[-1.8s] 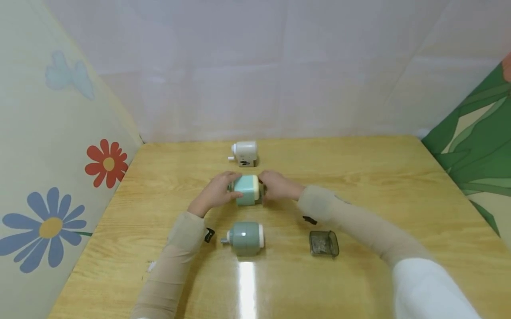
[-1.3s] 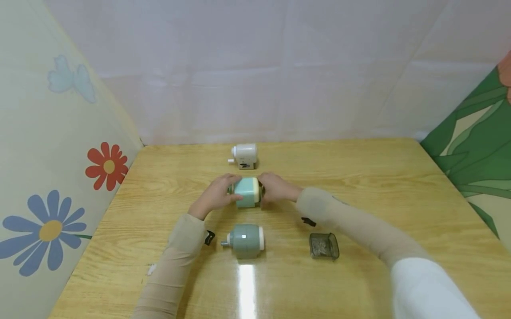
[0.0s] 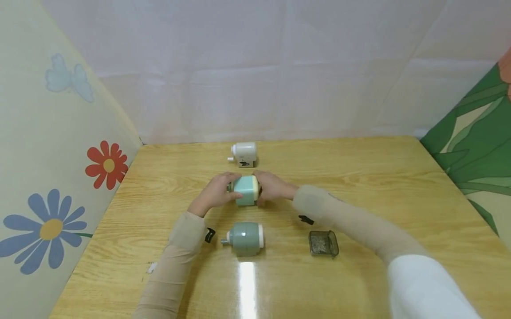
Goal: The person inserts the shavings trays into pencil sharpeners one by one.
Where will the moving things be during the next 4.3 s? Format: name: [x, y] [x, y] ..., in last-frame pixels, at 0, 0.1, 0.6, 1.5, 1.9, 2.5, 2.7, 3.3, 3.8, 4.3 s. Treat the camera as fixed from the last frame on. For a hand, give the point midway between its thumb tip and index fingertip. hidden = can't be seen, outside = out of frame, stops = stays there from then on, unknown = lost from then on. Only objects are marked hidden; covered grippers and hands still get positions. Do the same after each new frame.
left hand: [253, 185] [253, 185] [250, 182] [250, 197] [255, 206] [259, 212] [260, 214] [261, 224] [264, 234] [264, 237]
right hand: [265, 194] [266, 192] [278, 188] [319, 210] [331, 222] [340, 237] [340, 239] [340, 244] stops

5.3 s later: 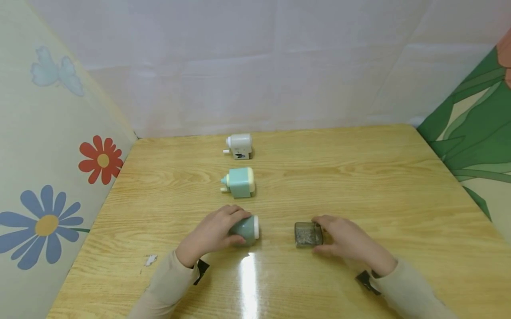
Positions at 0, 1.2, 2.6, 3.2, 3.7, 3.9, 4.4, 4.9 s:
dark smoky transparent shavings tray: [308, 234] [294, 236] [283, 237] [278, 237] [276, 236] [274, 236] stops
right hand: [324, 236] [310, 237] [299, 238] [294, 238] [292, 237] [290, 237] [288, 237] [286, 238]

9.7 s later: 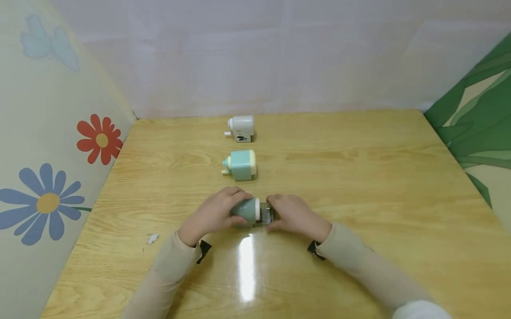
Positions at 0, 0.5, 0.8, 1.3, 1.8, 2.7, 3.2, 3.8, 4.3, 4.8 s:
right hand: [278, 219] [277, 222] [275, 222] [272, 222] [273, 220] [271, 221] [271, 219] [270, 221] stops

